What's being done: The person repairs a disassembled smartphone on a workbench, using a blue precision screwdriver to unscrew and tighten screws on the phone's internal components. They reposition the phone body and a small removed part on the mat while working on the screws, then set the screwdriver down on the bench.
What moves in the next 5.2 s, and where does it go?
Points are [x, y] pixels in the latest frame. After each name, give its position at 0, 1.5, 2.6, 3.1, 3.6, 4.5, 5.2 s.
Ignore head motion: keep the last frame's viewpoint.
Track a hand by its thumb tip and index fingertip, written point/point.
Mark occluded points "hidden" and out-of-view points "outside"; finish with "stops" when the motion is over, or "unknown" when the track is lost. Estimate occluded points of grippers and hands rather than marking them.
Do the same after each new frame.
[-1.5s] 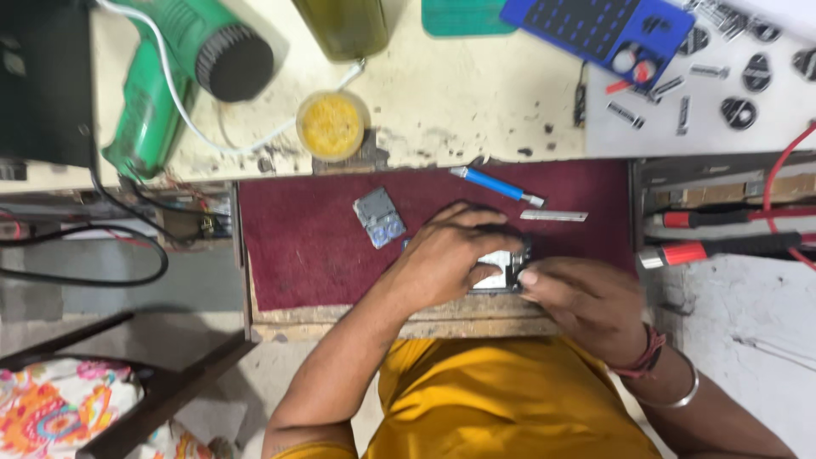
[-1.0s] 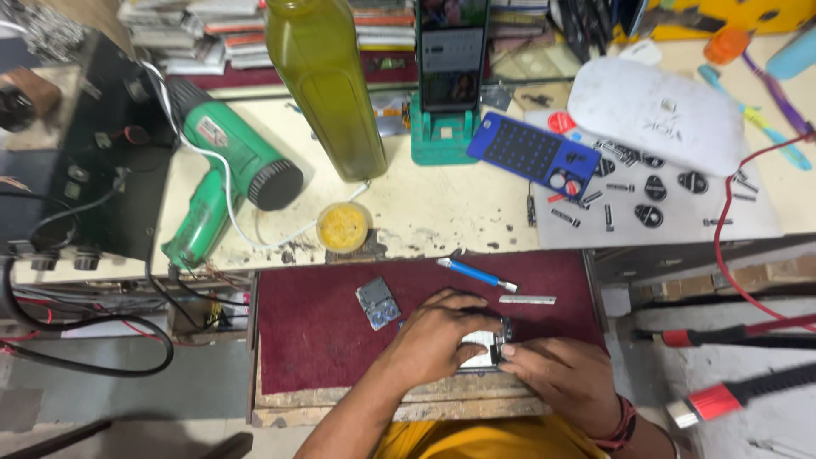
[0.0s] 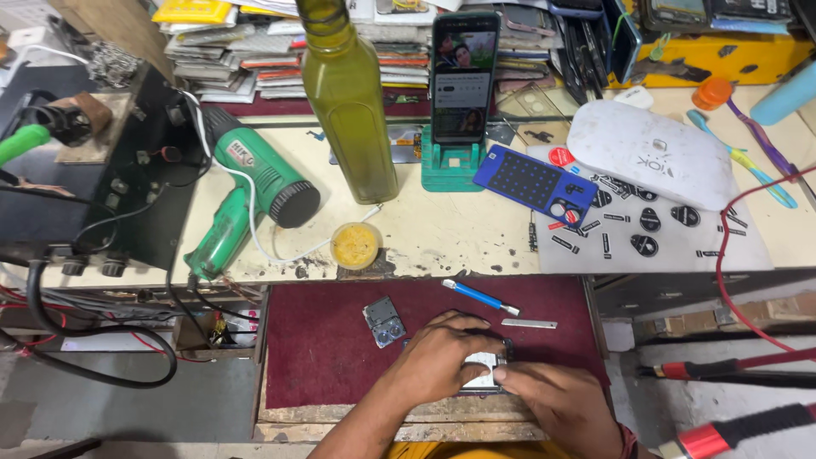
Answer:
blue precision screwdriver: hidden [501, 368] [554, 270] hidden hidden [528, 317] [528, 312]
left hand: [486, 373]/[500, 347] [477, 368]/[494, 340] [443, 323]/[440, 311] [444, 314]/[436, 312] [439, 314]/[434, 313] [450, 321]/[449, 311] [469, 327]/[468, 313]
right hand: [518, 390]/[501, 373] [508, 380]/[501, 357] [533, 273]/[551, 262] [485, 149]/[495, 147] [476, 137]/[480, 138] [525, 321]/[523, 313] [525, 315]/[528, 307]

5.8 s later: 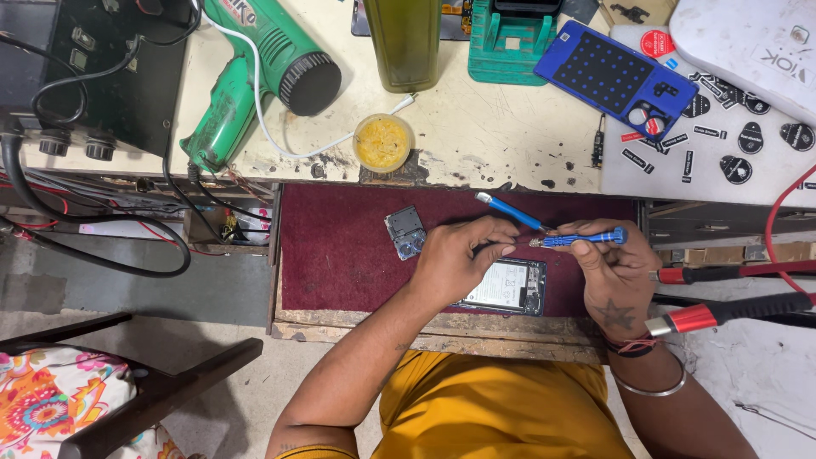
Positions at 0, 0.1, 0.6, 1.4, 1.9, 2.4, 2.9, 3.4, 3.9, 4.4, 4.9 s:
blue precision screwdriver: [579, 238] [576, 238] [572, 242] [605, 274] [582, 301] [573, 297] [566, 297] [565, 298] [562, 299] [542, 300] [555, 311]
opened smartphone body: [488, 283] [488, 283] [488, 283] [484, 284] [486, 277] [485, 275] [484, 275] [483, 275] [484, 275] [489, 275] [497, 267]
left hand: [511, 249]/[510, 231] [510, 250]/[510, 232] [511, 252]/[515, 234] [506, 310]/[524, 261] [504, 300]/[523, 251] [505, 301]/[522, 251] [504, 301]/[521, 252] [504, 301]/[521, 251] [503, 302]/[522, 251] [503, 305]/[518, 253] [511, 303]/[531, 253]
right hand: [575, 241]/[579, 236] [573, 241]/[577, 235] [567, 246]/[573, 238] [601, 274]/[638, 253] [579, 305]/[607, 286] [569, 304]/[595, 286] [563, 302]/[587, 283] [563, 306]/[587, 287] [557, 306]/[579, 291] [551, 309]/[553, 297] [565, 311]/[551, 291]

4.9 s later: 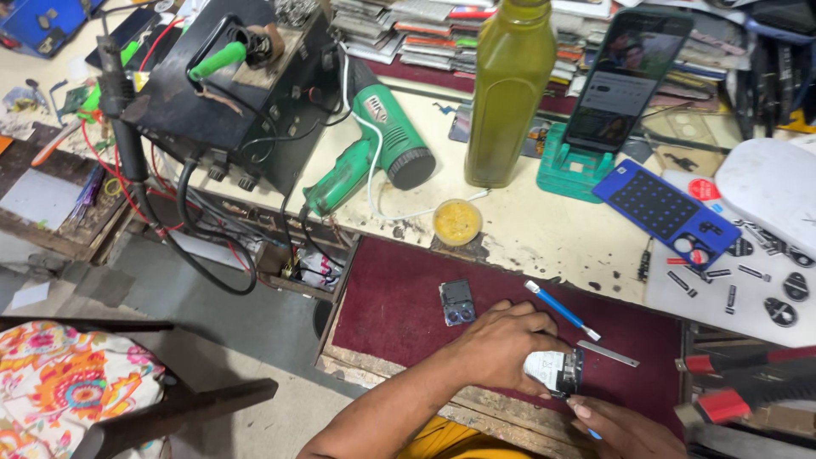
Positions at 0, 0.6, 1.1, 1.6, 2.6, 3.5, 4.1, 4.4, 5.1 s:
blue precision screwdriver: [584, 422] [576, 402] [592, 405] [579, 398] [595, 406] [585, 404] [566, 395] [577, 399] [580, 397]
left hand: [539, 400]/[566, 354] [542, 402]/[570, 356] [547, 405]/[577, 357] [539, 399]/[569, 355] [562, 411]/[582, 363] [549, 406]/[558, 351] [541, 401]/[550, 347] stops
right hand: [594, 425]/[582, 399] [586, 429]/[573, 398] [584, 394]/[583, 386] [584, 409]/[578, 372] [600, 411]/[597, 390] [579, 403]/[588, 382] [564, 396]/[572, 372] [571, 402]/[586, 382] [577, 409]/[589, 383]

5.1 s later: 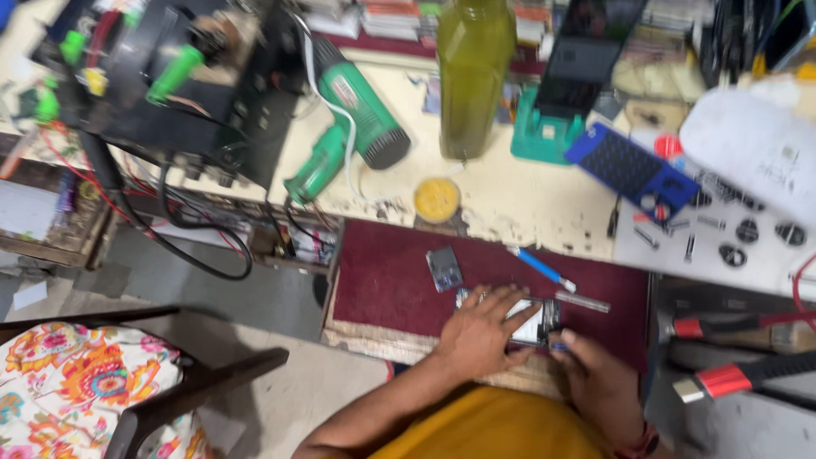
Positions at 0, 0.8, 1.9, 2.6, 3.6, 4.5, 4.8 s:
blue precision screwdriver: [558, 344] [560, 294] [578, 299] [589, 305] [570, 312] [568, 319] [570, 320]
left hand: [530, 354]/[535, 304] [535, 349]/[533, 312] [510, 291]/[509, 281] [508, 282]/[505, 284] [518, 312]/[517, 306] [529, 317]/[532, 306] [531, 320]/[535, 306]
right hand: [557, 354]/[565, 333] [547, 293]/[571, 291] [564, 295]/[590, 295] [574, 300]/[599, 299] [557, 320]/[583, 300] [557, 324]/[580, 306] [558, 324]/[581, 306]

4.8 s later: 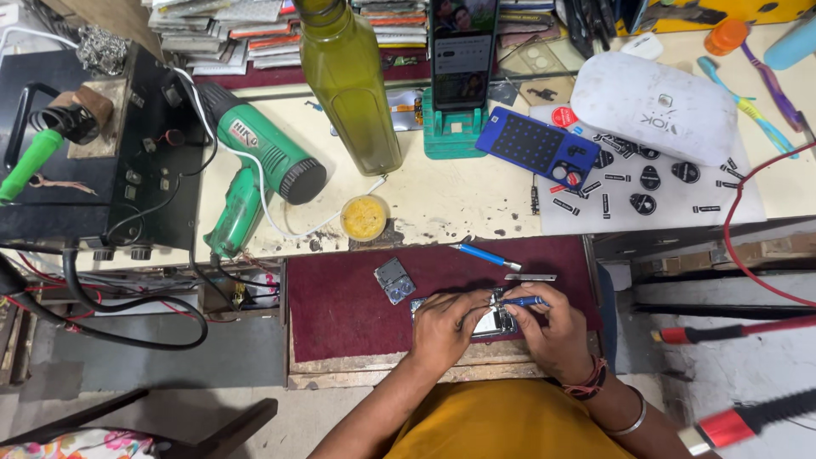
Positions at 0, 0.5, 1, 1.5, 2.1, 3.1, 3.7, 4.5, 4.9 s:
blue precision screwdriver: [520, 301] [555, 307] [555, 320] [549, 324] [570, 310] [585, 312] [564, 316] [547, 325] [542, 326]
left hand: [486, 310]/[486, 296] [498, 337]/[486, 285] [482, 336]/[473, 287] [482, 336]/[474, 287] [505, 326]/[502, 319] [508, 319]/[503, 309] [511, 321]/[507, 307] [523, 329]/[518, 286] [522, 334]/[515, 285]
right hand: [512, 308]/[527, 285] [541, 312]/[575, 288] [547, 323]/[568, 300] [544, 330]/[560, 310] [558, 311]/[590, 292] [572, 318]/[609, 304] [552, 321]/[582, 301] [545, 333]/[561, 319] [538, 332]/[554, 317]

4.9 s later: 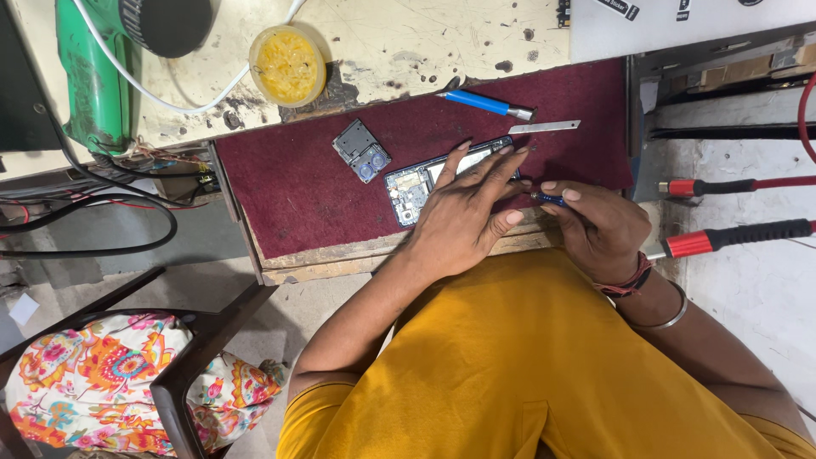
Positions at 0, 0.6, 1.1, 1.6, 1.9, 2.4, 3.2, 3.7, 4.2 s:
blue precision screwdriver: [551, 199] [528, 199] [518, 193] [519, 197] [524, 200] [528, 198] [534, 197] [529, 197] [522, 202]
left hand: [524, 215]/[518, 146] [499, 205]/[498, 145] [479, 213]/[472, 141] [479, 211]/[474, 142] stops
right hand: [545, 204]/[569, 189] [536, 217]/[533, 201] [537, 212]/[525, 198] [542, 214]/[523, 205] [536, 208]/[529, 195] [555, 206]/[538, 199] [539, 210]/[541, 190] [547, 213]/[540, 200] [544, 219]/[527, 209]

